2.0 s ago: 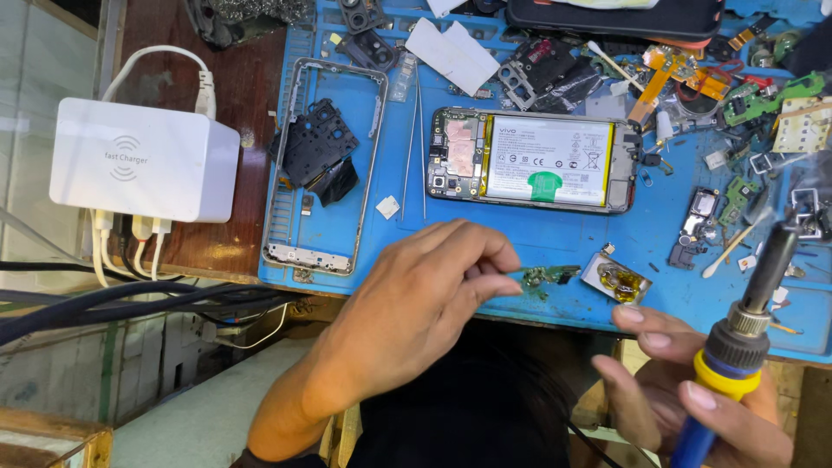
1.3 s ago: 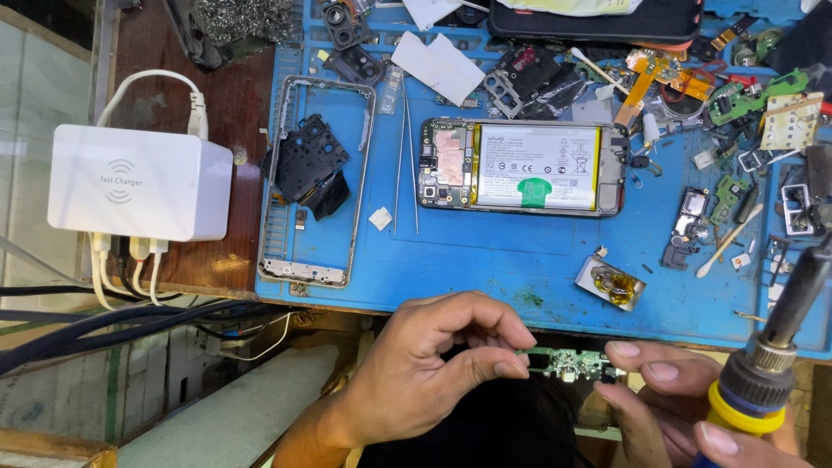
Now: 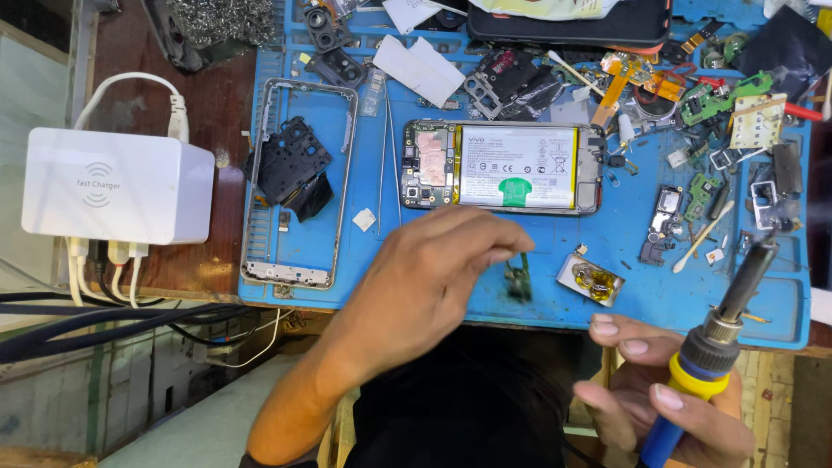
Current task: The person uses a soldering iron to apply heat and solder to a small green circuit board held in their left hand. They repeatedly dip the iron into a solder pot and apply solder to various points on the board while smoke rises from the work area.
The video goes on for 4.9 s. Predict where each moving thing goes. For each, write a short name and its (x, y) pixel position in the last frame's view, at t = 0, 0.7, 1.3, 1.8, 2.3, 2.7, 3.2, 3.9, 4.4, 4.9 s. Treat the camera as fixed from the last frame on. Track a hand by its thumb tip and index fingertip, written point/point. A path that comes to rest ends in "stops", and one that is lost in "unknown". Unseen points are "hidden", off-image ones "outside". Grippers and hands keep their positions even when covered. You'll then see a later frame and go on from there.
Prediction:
small green circuit board: (523, 270) (501, 268) (520, 299) (519, 303) (515, 319) (511, 315) stops
yellow and blue soldering iron: (706, 358) (761, 400) (701, 392) (670, 391) (649, 397) (641, 392) (645, 396) (651, 401) (654, 405) (647, 400)
left hand: (494, 256)/(520, 240) (494, 304)/(483, 264) (490, 303)/(492, 281) (473, 321)/(486, 305) (464, 335)/(481, 318) stops
right hand: (582, 394)/(660, 393) (732, 412)/(700, 384) (739, 426)/(747, 385) (703, 425)/(720, 376) (687, 424)/(695, 380) (674, 421)/(683, 373) (680, 423)/(686, 374) (685, 434)/(694, 392) (686, 439)/(692, 393) (682, 431)/(687, 390)

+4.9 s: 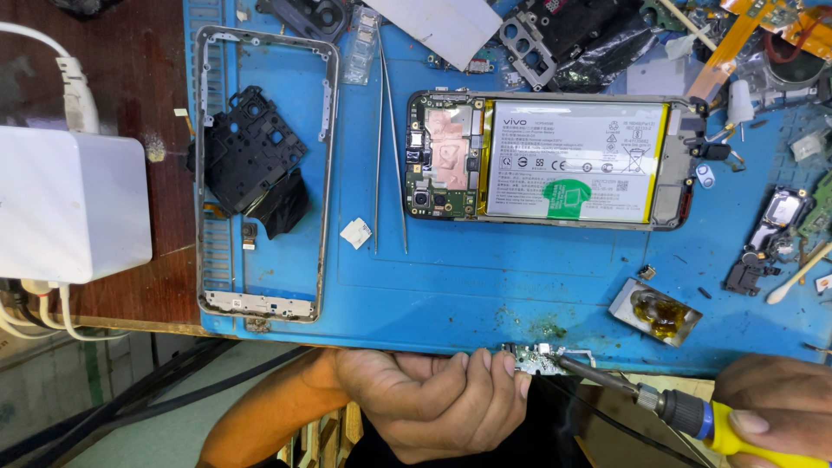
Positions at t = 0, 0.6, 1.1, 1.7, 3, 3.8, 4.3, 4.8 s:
right hand: (728, 449)/(745, 414) (733, 449)/(746, 412) (740, 451)/(749, 417) (741, 448)/(749, 408) (737, 434)/(742, 398) (743, 430)/(749, 398) stops

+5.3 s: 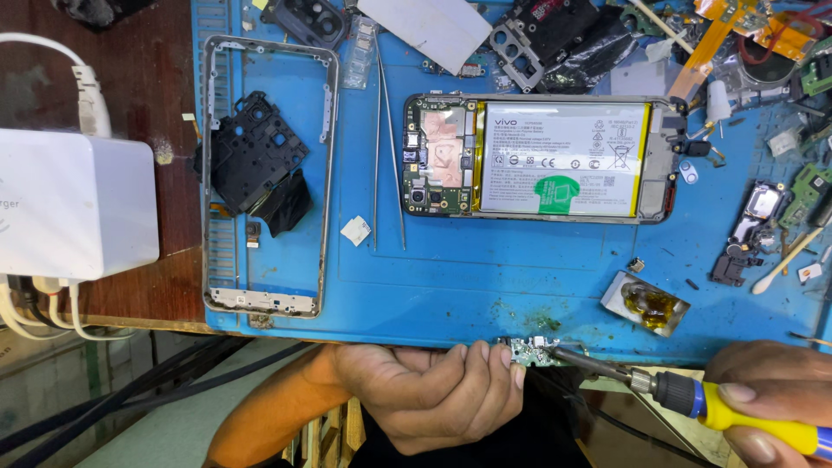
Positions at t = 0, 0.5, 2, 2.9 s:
small green circuit board: (536, 351) (538, 351) (544, 366) outside
yellow and blue soldering iron: (681, 394) (688, 398) (729, 387) (336, 134)
left hand: (475, 365)/(495, 351) (474, 364)/(496, 349) (475, 375)/(498, 356) outside
right hand: (739, 423)/(742, 387) (744, 432)/(742, 390) (809, 433)/(806, 385) (378, 237)/(392, 206)

